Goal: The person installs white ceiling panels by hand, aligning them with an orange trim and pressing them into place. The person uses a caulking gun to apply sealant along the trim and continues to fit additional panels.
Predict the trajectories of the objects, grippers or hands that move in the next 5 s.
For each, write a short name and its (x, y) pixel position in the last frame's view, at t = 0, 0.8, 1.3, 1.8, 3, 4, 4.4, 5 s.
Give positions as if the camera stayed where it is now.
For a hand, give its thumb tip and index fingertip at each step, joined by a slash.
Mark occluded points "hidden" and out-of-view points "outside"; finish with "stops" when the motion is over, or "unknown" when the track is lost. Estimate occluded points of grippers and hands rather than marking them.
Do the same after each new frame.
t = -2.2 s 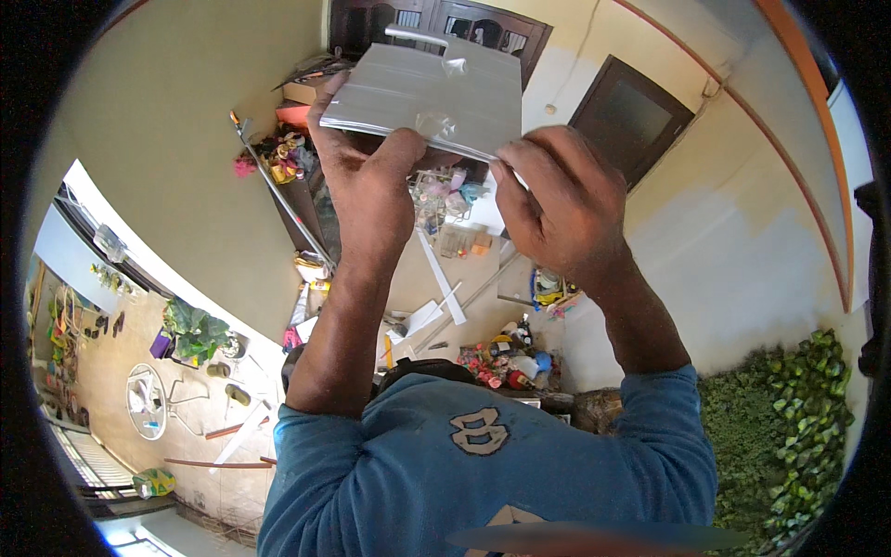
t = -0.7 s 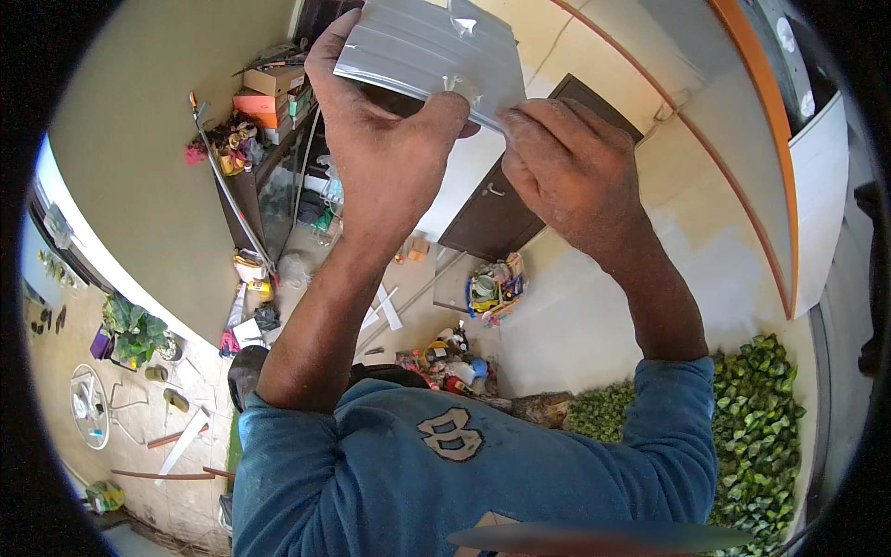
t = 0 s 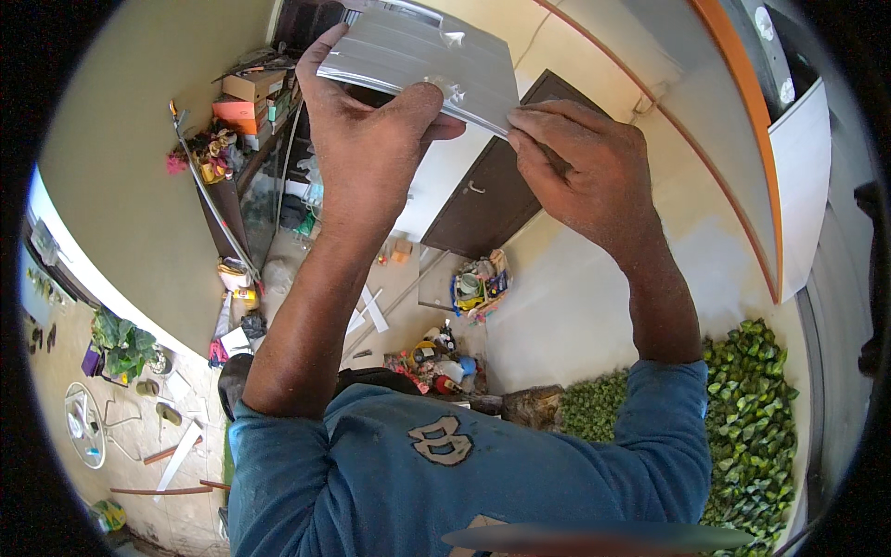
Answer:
small white ceiling panel: (425, 65) (407, 71) (415, 100) (427, 109) (189, 279) (169, 356) stops
left hand: (428, 88)/(354, 40) (420, 94)/(354, 39) (387, 115)/(360, 76) (396, 124)/(370, 85) (197, 299)/(133, 252) (167, 358)/(140, 344) stops
right hand: (520, 147)/(517, 128) (498, 154)/(493, 133) (510, 165)/(495, 145) (517, 176)/(510, 150) (285, 315)/(272, 292) (205, 361)/(205, 357) stops

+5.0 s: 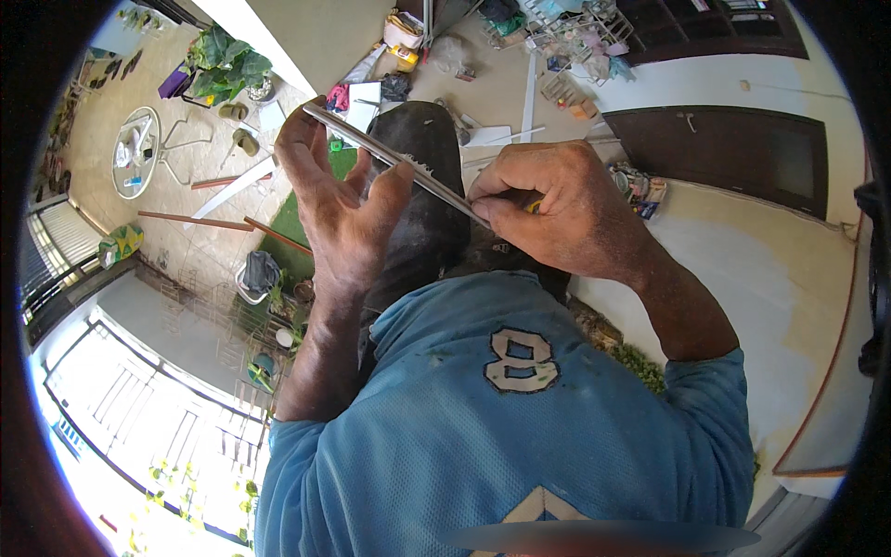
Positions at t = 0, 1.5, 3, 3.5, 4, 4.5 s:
small white ceiling panel: (395, 159) (420, 151) stops
small yellow utility knife: (532, 205) hidden hidden hidden hidden (477, 139)
left hand: (402, 169)/(310, 103) (437, 172)/(350, 87) (453, 182)/(379, 85) (454, 182)/(380, 87) (461, 185)/(383, 90) (464, 188)/(385, 86)
right hand: (489, 211)/(482, 204) (483, 189)/(493, 185) (463, 158)/(467, 152) (458, 138)/(452, 133) (447, 138)/(457, 134) (437, 134)/(452, 131)

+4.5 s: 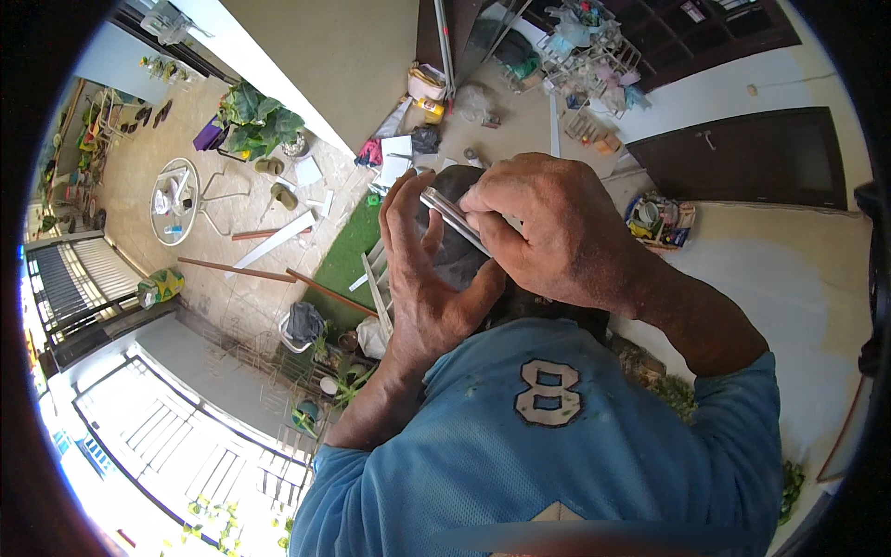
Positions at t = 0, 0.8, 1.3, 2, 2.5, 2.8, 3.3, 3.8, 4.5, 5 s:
small white ceiling panel: (466, 231) (462, 224) (461, 223) (466, 223) (473, 230) (475, 227) (494, 230) (498, 228) (493, 221) (491, 217)
small yellow utility knife: (512, 223) hidden hidden hidden (503, 193) hidden hidden hidden hidden hidden
left hand: (505, 262)/(428, 174) (499, 257)/(430, 167) (498, 259)/(433, 166) (501, 255)/(436, 164) (506, 257)/(443, 163) (502, 252)/(438, 160) (505, 251)/(442, 156) (509, 241)/(451, 150) (504, 237)/(450, 146) (506, 234)/(450, 146)
right hand: (478, 221)/(491, 217) (471, 211)/(486, 208) (475, 203)/(475, 198) (469, 203)/(483, 198) (468, 188)/(479, 185) (465, 184)/(478, 183) (491, 194)/(504, 186) (493, 186)/(519, 184) (501, 191)/(521, 185) (509, 195)/(527, 191)

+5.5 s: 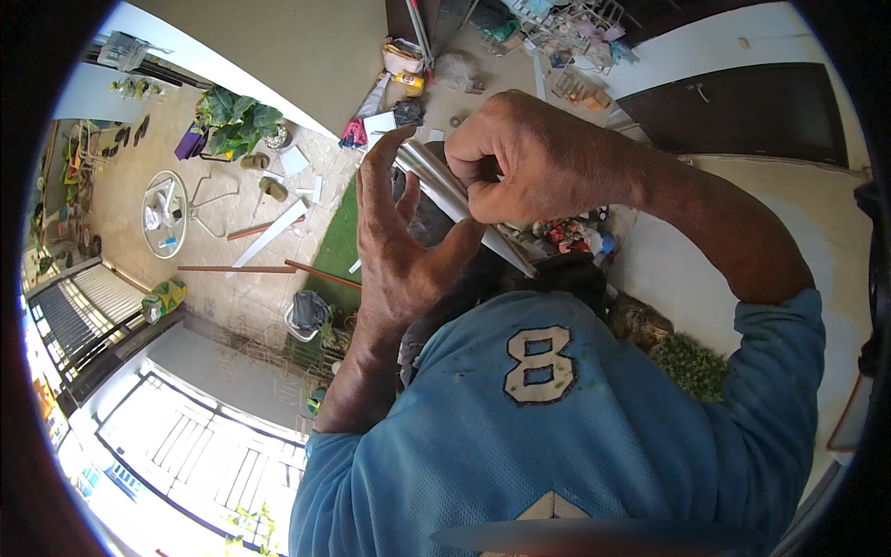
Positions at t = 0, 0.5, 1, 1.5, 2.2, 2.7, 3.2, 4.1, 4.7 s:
small yellow utility knife: hidden hidden hidden hidden (533, 223) hidden hidden (545, 238) (553, 243)
left hand: (470, 223)/(403, 127) (477, 215)/(399, 125) (463, 220)/(381, 132) (472, 221)/(387, 129) (476, 222)/(398, 132) (483, 222)/(394, 133) (481, 220)/(397, 131) (483, 215)/(397, 133) (477, 209)/(391, 135)
right hand: (478, 191)/(495, 188) (489, 196)/(509, 186) (488, 201)/(491, 196) (509, 228)/(522, 227) (512, 228)/(521, 227) (509, 227)/(534, 228) (505, 225)/(526, 222) (518, 236)/(534, 230) (528, 233)/(532, 228)

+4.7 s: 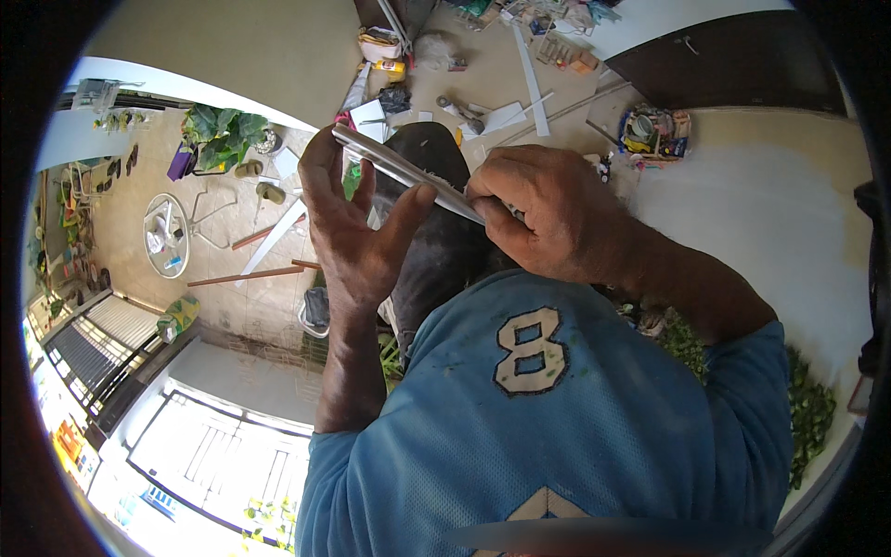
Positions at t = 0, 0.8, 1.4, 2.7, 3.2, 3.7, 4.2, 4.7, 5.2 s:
small white ceiling panel: (414, 175) (416, 183) (387, 192) hidden hidden hidden hidden hidden hidden
left hand: (429, 188)/(334, 129) (428, 183)/(334, 129) (346, 179)/(308, 141) unknown
right hand: (488, 206)/(491, 200) (497, 215)/(500, 206) (499, 198)/(489, 189) (864, 278)/(868, 255) unknown

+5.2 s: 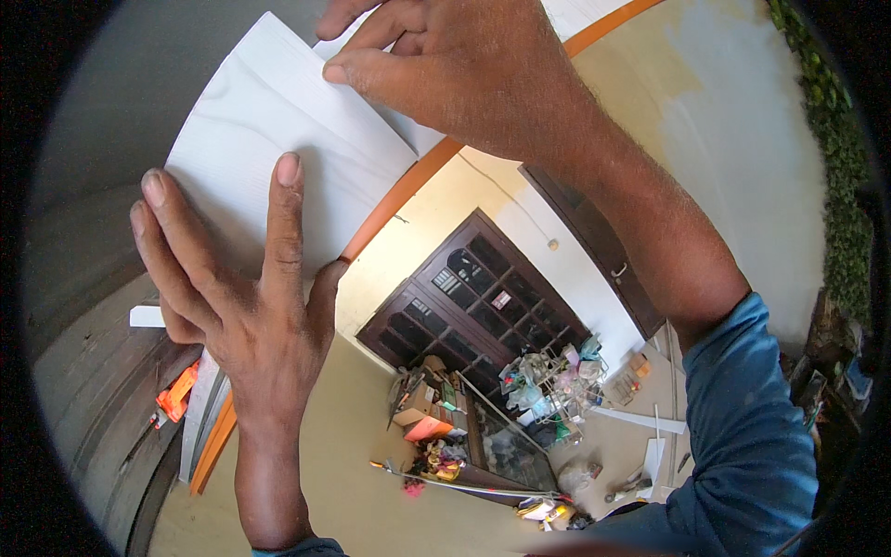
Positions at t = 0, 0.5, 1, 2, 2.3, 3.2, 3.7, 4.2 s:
small white ceiling panel: (285, 153) (291, 137) (247, 195) (286, 194) (280, 178) (286, 181) (284, 193) (287, 194)
left hand: (312, 269)/(293, 174) (328, 255)/(295, 157) (323, 264)/(289, 222) (283, 301)/(277, 318) (280, 302)/(275, 324) (279, 306)/(274, 333) (263, 292)/(270, 328) (262, 290)/(271, 324)
right hand: (358, 53)/outside (288, 63)/(220, 12) (233, 132)/(147, 92) (264, 84)/(204, 61) (284, 173)/(218, 144) (294, 199)/(259, 154) (301, 184)/(263, 133) (300, 170)/(267, 110)

